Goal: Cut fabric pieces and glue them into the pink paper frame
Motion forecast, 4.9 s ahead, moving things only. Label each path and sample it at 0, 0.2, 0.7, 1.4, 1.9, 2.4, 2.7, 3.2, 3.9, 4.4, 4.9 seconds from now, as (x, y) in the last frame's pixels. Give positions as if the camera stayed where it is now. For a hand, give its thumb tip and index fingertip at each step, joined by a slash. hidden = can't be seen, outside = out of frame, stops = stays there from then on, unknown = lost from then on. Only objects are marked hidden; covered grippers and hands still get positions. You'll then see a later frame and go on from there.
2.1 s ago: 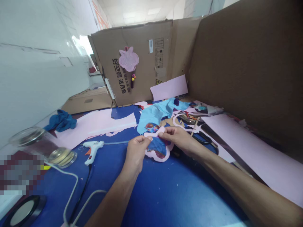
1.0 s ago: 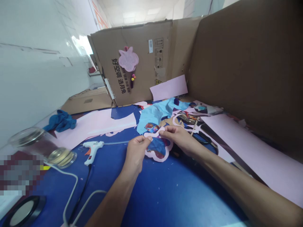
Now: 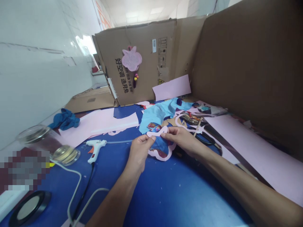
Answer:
pink flower-shaped paper outline frame: (160, 144) (161, 144) (161, 144) (161, 144) (161, 144) (161, 145) (160, 145) (161, 137) (162, 133) stops
flower-shaped paper cutout with blue and red fabric: (160, 145) (161, 145) (161, 145) (161, 146) (162, 146) (162, 145) (161, 145) (162, 138) (162, 134) stops
left hand: (159, 135)/(154, 142) (158, 136)/(154, 143) (157, 135)/(152, 143) (156, 136)/(152, 143) (163, 140)/(159, 141) (161, 144)/(160, 142) (161, 142)/(160, 142) (158, 137)/(158, 138) (167, 144)/(168, 148) (167, 144)/(168, 147) (162, 138)/(161, 137)
right hand: (160, 135)/(164, 139) (160, 135)/(164, 139) (160, 135)/(164, 140) (160, 135)/(163, 139) (160, 134)/(164, 139) (160, 134)/(167, 140) (159, 134)/(166, 140) (163, 127)/(166, 132) (167, 122)/(172, 130) (166, 123)/(170, 130) (165, 124)/(167, 129)

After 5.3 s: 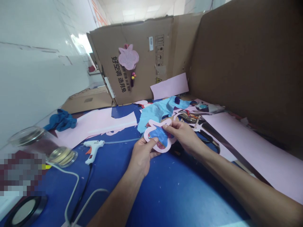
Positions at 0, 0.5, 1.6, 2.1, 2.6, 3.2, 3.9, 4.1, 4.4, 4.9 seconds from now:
pink flower-shaped paper outline frame: (159, 136) (159, 137) (159, 138) (157, 144) (157, 143) (157, 143) (158, 145) stops
flower-shaped paper cutout with blue and red fabric: (159, 136) (159, 137) (159, 139) (157, 145) (157, 145) (157, 144) (158, 146) stops
left hand: (161, 136)/(158, 137) (153, 132)/(149, 136) (152, 132)/(149, 134) (151, 131)/(149, 134) (151, 131)/(149, 134) (151, 131)/(149, 135) (155, 135)/(153, 134) (155, 136)/(154, 136) stops
right hand: (161, 126)/(161, 129) (160, 126)/(163, 132) (159, 128)/(163, 134) (157, 133)/(161, 138) (157, 134)/(160, 138) (157, 134)/(161, 138) (157, 135)/(161, 139) stops

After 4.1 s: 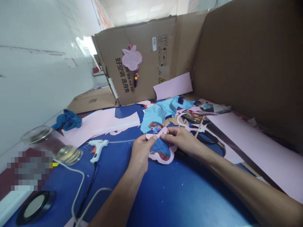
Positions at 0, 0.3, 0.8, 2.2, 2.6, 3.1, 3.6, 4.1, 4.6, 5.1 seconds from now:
pink flower-shaped paper outline frame: (161, 146) (161, 146) (160, 146) (164, 145) (165, 144) (165, 145) (164, 144) (166, 139) (166, 135) (166, 135)
flower-shaped paper cutout with blue and red fabric: (161, 148) (161, 148) (160, 148) (163, 146) (164, 145) (165, 145) (165, 145) (166, 139) (166, 136) (166, 135)
left hand: (159, 136)/(157, 136) (158, 135)/(157, 137) (158, 135)/(156, 137) (159, 135)/(157, 143) (159, 134)/(159, 141) (162, 136)/(155, 145) (166, 141)/(161, 141) (164, 139)/(161, 139) (166, 143)/(166, 142) (167, 143)/(165, 142)
right hand: (159, 136)/(165, 141) (159, 137)/(164, 141) (159, 137)/(163, 140) (161, 133)/(166, 137) (162, 132)/(167, 137) (162, 132)/(168, 138) (162, 132)/(167, 137) (165, 125)/(170, 132) (168, 122)/(170, 127) (168, 122)/(167, 125)

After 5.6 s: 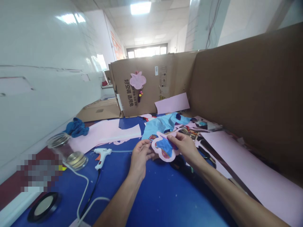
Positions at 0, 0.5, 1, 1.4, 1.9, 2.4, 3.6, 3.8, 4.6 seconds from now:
pink flower-shaped paper outline frame: (165, 147) (163, 149) (164, 148) (164, 148) (166, 146) (165, 150) (164, 161) (174, 151) (186, 140)
flower-shaped paper cutout with blue and red fabric: (165, 148) (163, 150) (164, 149) (164, 148) (164, 149) (160, 154) (146, 147) (146, 146) (155, 153)
left hand: (152, 144)/(150, 143) (151, 147)/(151, 145) (153, 146)/(151, 145) (155, 147)/(152, 147) (161, 148)/(157, 148) (163, 153)/(160, 149) (148, 145)/(146, 144) (148, 145)/(145, 144) (158, 153)/(156, 150)
right hand: (167, 135)/(170, 141) (164, 138)/(168, 144) (165, 136)/(168, 142) (165, 136)/(167, 141) (165, 136)/(166, 141) (161, 140)/(164, 146) (162, 153)/(160, 145) (171, 142)/(170, 135) (161, 149)/(161, 134)

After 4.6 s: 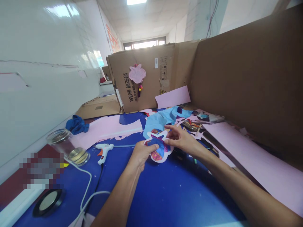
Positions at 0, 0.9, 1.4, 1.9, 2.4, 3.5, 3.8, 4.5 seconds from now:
flower-shaped paper cutout with blue and red fabric: (158, 146) (160, 148) (160, 149) (163, 150) (157, 164) (156, 172) stops
left hand: (161, 146)/(158, 143) (163, 147)/(160, 143) (165, 148)/(161, 145) (152, 137)/(148, 131) outside/(169, 209) outside/(158, 220) (129, 195)/(120, 170) (104, 160)/(103, 159)
right hand: (164, 141)/(163, 127) (161, 147)/(157, 133) (161, 149)/(156, 134) (163, 149)/(160, 135) (157, 163)/(151, 145) (158, 169)/(149, 154) (156, 169)/(148, 155) (158, 170)/(149, 155)

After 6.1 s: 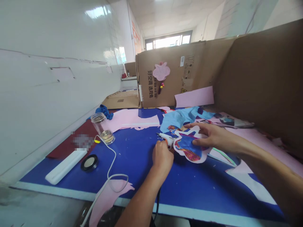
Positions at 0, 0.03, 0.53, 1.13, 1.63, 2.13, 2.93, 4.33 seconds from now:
flower-shaped paper cutout with blue and red fabric: (191, 145) (191, 145) (169, 149) (154, 155) stops
white hot glue gun: (168, 140) (168, 140) (169, 140) (171, 141) (171, 141) (171, 141) (180, 142) (173, 145)
left hand: (172, 148)/(170, 146) (173, 149)/(171, 147) (146, 142)/(144, 140) (144, 167)/(155, 162) (146, 168)/(157, 163) stops
right hand: (190, 143)/(183, 128) (190, 143)/(183, 128) (170, 148)/(163, 134) (156, 153)/(149, 142) (157, 154)/(150, 142) (172, 144)/(171, 145) (179, 149)/(180, 150) (169, 146)/(165, 146)

